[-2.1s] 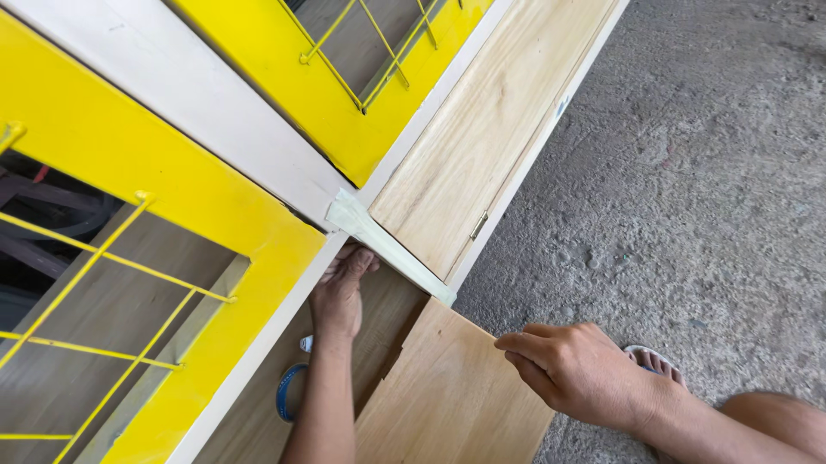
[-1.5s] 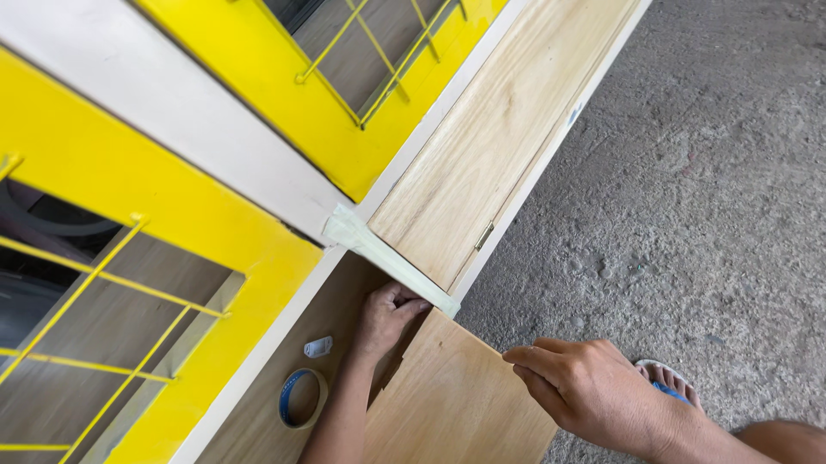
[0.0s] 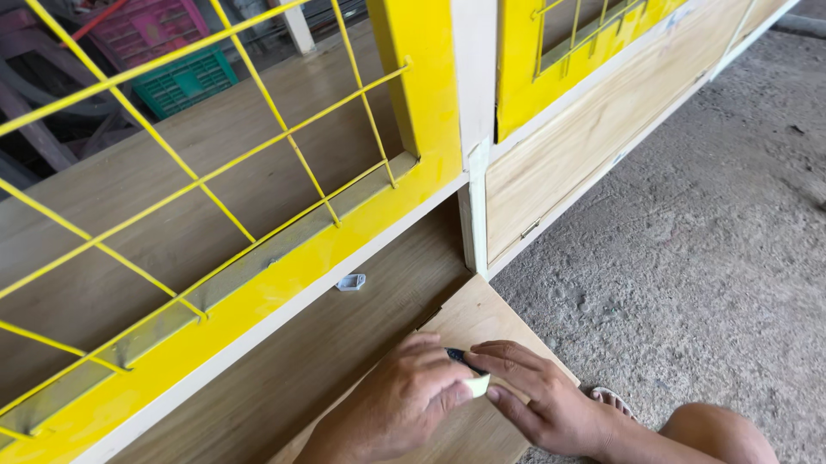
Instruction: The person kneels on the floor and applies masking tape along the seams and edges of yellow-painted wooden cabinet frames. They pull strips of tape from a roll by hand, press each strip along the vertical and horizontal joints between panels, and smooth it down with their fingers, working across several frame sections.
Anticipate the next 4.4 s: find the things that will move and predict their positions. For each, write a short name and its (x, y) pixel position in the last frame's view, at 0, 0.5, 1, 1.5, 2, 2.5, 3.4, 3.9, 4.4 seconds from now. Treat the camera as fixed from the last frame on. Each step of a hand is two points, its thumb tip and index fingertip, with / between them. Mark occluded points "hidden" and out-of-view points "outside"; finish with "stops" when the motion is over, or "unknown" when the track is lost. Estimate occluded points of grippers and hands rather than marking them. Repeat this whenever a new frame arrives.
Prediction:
masking tape roll: (467, 374) (505, 316) (511, 321) (528, 314) (518, 311) (509, 312) (533, 328) (519, 336) (515, 351)
left hand: (470, 392)/(467, 381) (484, 338)/(484, 318) (522, 359)/(497, 284) (503, 338)/(504, 312) (486, 321)/(501, 305) (478, 291)/(478, 275) (510, 351)/(503, 339) (496, 347)/(490, 351) (486, 347)/(479, 347)
right hand: (488, 396)/(470, 360) (503, 358)/(497, 344) (507, 379)/(503, 351) (514, 362)/(514, 341) (520, 355)/(506, 330) (515, 367)/(499, 335) (517, 367)/(513, 331) (507, 380)/(514, 367) (494, 388)/(501, 367)

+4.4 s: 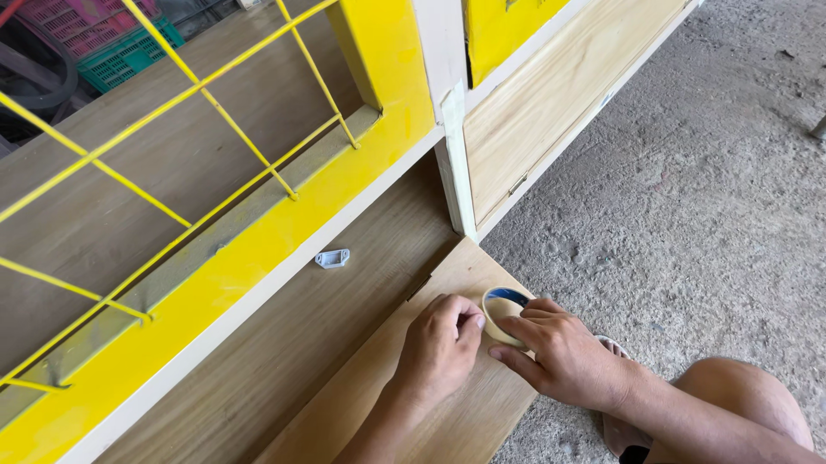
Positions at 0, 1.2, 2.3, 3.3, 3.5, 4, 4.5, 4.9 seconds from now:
masking tape roll: (510, 316) (520, 307) (484, 310) (389, 382) stops
short strip of masking tape: hidden (478, 313) (453, 322) (448, 222) (456, 202) (455, 156) (456, 134) hidden
left hand: (480, 313)/(473, 313) (467, 308)/(464, 309) (449, 330)/(449, 314) (443, 231)/(440, 191) (451, 211)/(440, 168) (445, 159)/(445, 155) (437, 149)/(438, 140) (439, 152)/(438, 141)
right hand: (492, 353)/(497, 331) (493, 329)/(512, 334) (461, 352)/(478, 350) (451, 231)/(455, 218) (466, 211)/(475, 206) (467, 163)/(480, 162) (459, 142)/(472, 143) (460, 137)/(470, 137)

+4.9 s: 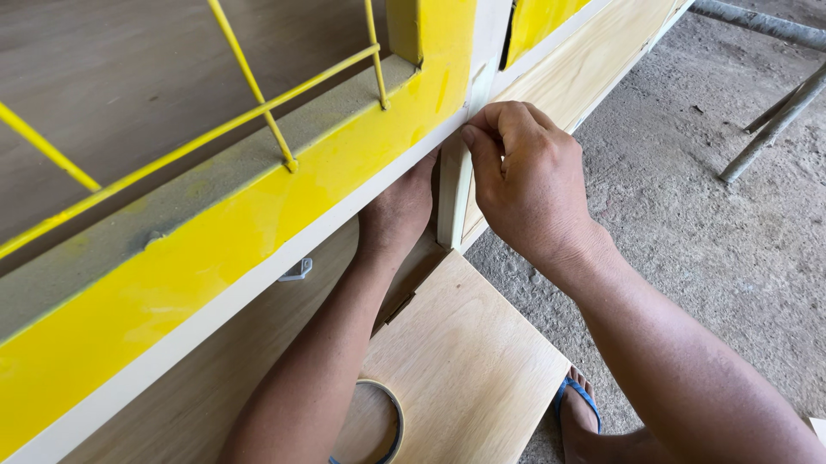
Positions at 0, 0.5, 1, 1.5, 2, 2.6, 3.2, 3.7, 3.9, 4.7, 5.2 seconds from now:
masking tape roll: (366, 424) (366, 424) (366, 424) (366, 424) (366, 424) (331, 422) (458, 347) (505, 341) (497, 356) (463, 322) (445, 305)
left hand: (432, 150)/(428, 138) (419, 160)/(419, 143) (415, 155)/(417, 140) (430, 138)/(422, 128) (466, 122)/(444, 111) (263, 426)/(256, 400) outside/(414, 446) (483, 357)/(458, 320) (465, 366)/(444, 330) (388, 353)/(358, 329) (421, 355)/(372, 312)
right hand: (471, 130)/(481, 132) (478, 166)/(481, 165) (464, 122)/(470, 132) (462, 124)/(469, 136) (513, 268)/(517, 276) outside/(336, 441) (466, 381)/(441, 377) (513, 369)/(500, 360) (527, 381)/(512, 369) (448, 345)/(445, 330) (453, 340)/(457, 343)

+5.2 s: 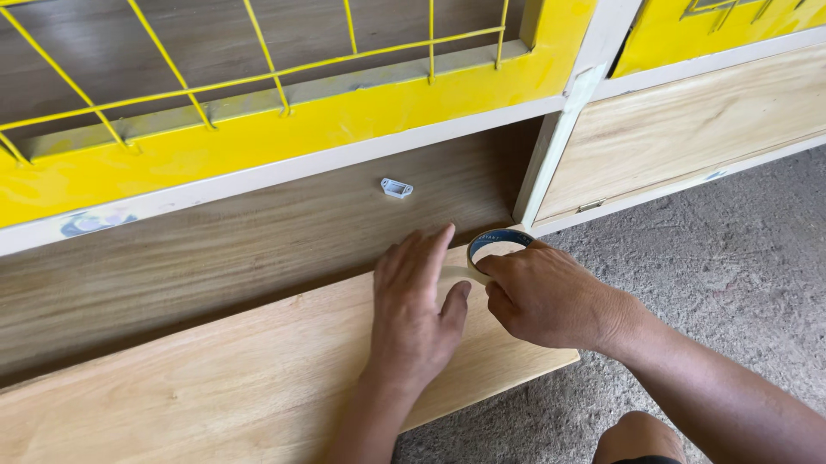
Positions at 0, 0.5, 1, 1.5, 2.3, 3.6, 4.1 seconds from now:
masking tape roll: (499, 253) (497, 265) (449, 281) stops
short strip of masking tape: (454, 272) (467, 290) (463, 198) (474, 186) (532, 165) (553, 147) (554, 148)
left hand: (466, 285)/(446, 232) (462, 295)/(465, 302) (450, 200)/(460, 183) (460, 175)/(471, 168) (522, 156)/(518, 145) (556, 133)/(558, 117) (557, 136)/(557, 118)
right hand: (495, 286)/(498, 293) (468, 303)/(479, 306) (459, 316)/(457, 307) (452, 325)/(436, 312) (525, 189)/(517, 201) (545, 165)/(553, 184) (544, 157)/(551, 188)

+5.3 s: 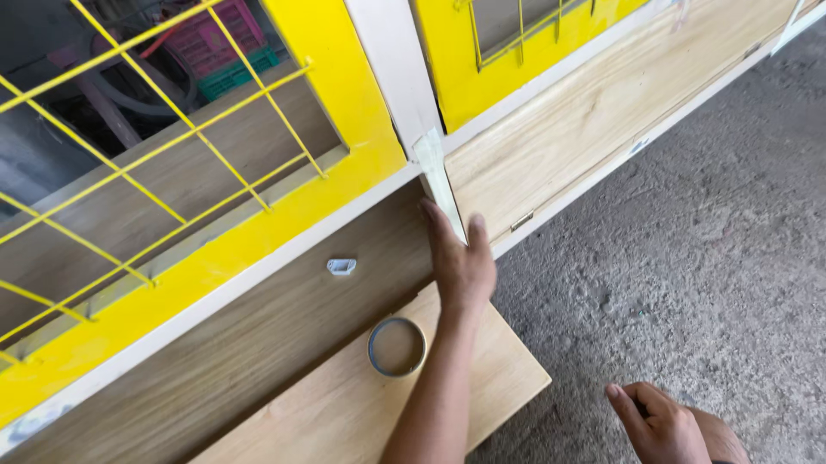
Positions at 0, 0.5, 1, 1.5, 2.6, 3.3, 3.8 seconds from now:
masking tape roll: (396, 347) (396, 347) (396, 347) (388, 348) (435, 353) (459, 344) (452, 335)
left hand: (472, 210)/(424, 195) (429, 181)/(423, 171) (452, 239)/(419, 218) (367, 335)/(368, 330) (419, 366)/(410, 339) (410, 362)/(407, 335) (401, 355)/(373, 322)
right hand: (611, 393)/(623, 410) (624, 401)/(638, 415) (586, 367)/(595, 380) (434, 363)/(424, 351) (471, 379)/(463, 365) (451, 366)/(478, 373) (451, 359)/(455, 353)

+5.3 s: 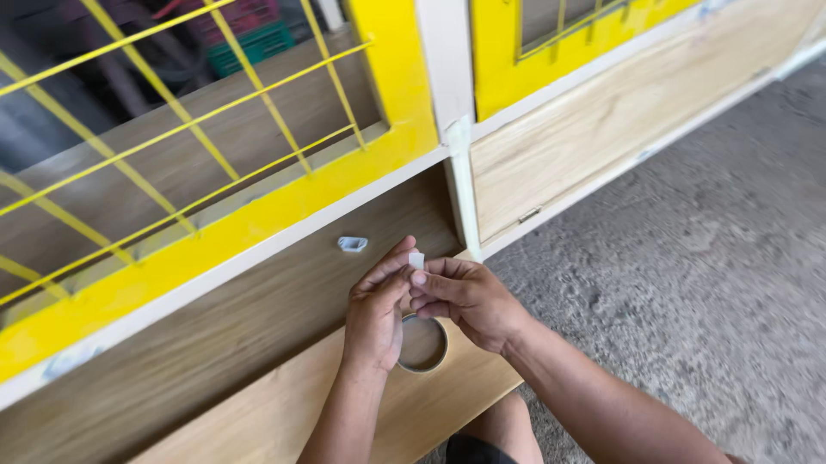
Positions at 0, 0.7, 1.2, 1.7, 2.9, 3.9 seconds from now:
short strip of masking tape: (416, 262) (466, 195) (470, 182) (479, 180) hidden hidden
left hand: (404, 272)/(408, 250) (454, 187)/(460, 174) (464, 175)/(472, 163) (466, 176)/(477, 165) (442, 176)/(448, 164) (430, 191)/(438, 184)
right hand: (425, 275)/(415, 279) (468, 213)/(494, 212) (466, 193)/(490, 202) (470, 188)/(489, 199) (512, 349)/(530, 352) (544, 349)/(556, 346)

